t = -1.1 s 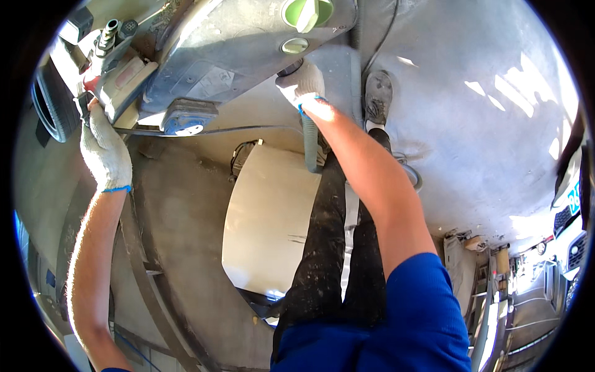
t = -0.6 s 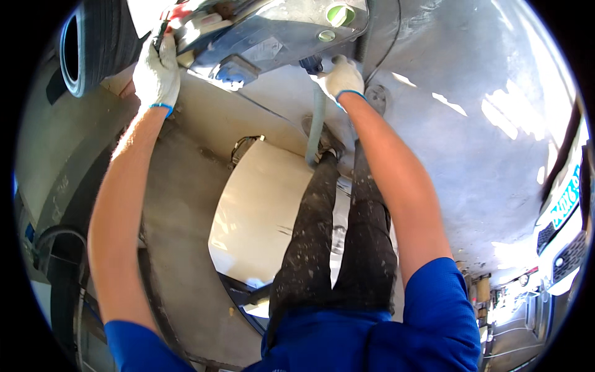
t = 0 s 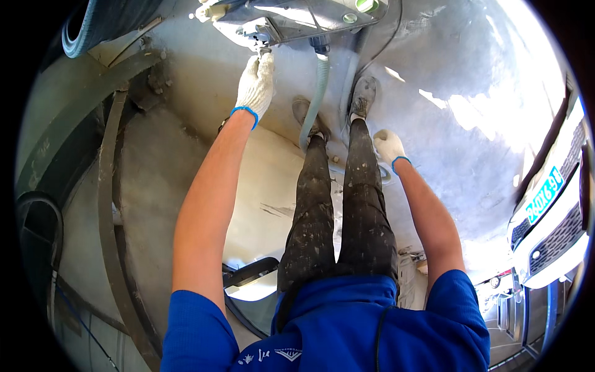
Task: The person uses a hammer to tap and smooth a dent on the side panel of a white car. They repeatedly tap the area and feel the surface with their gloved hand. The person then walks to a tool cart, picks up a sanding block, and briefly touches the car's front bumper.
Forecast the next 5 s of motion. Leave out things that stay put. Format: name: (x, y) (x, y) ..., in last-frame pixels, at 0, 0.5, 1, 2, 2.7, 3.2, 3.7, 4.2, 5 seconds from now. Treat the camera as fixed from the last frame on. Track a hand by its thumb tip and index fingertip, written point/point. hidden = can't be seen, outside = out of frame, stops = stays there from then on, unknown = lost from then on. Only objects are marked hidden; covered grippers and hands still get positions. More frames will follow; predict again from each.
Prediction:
black power cord with plug: (264, 51) (264, 44) (258, 40) (264, 56) (264, 56) hidden hidden hidden hidden
left hand: (268, 56)/(271, 70) (255, 50)/(267, 65) (256, 43)/(264, 55) (250, 216)/(240, 203) (411, 98)/(384, 85) unknown
right hand: (376, 140)/(375, 140) (380, 18)/(387, 2) outside (409, 243)/(408, 245) (482, 223)/(481, 218) (562, 151)/(557, 146) (576, 113)/(573, 112) unknown

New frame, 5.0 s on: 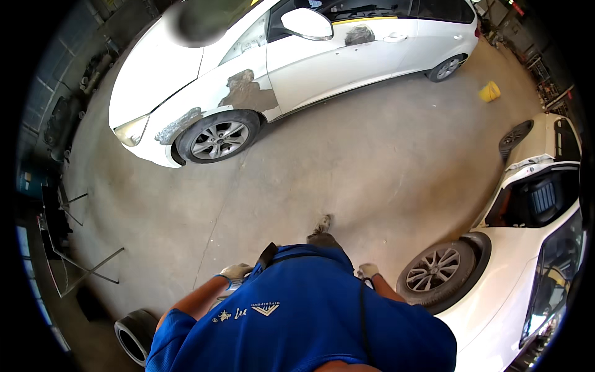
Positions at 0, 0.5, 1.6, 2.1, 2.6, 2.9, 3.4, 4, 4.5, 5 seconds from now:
small piece of sandpaper: hidden hidden hidden hidden hidden (280, 124) (267, 98) stops
left hand: (251, 279)/(255, 269) (245, 226)/(245, 225) (286, 154)/(281, 158) (244, 93)/(241, 91) (257, 53)/(255, 47) (263, 48)/(255, 49) stops
right hand: (359, 265)/(357, 266) (381, 186)/(379, 187) (376, 114)/(376, 116) (326, 105)/(325, 108) (301, 121)/(299, 126) (283, 120)/(282, 125) (269, 98)/(267, 98) stops

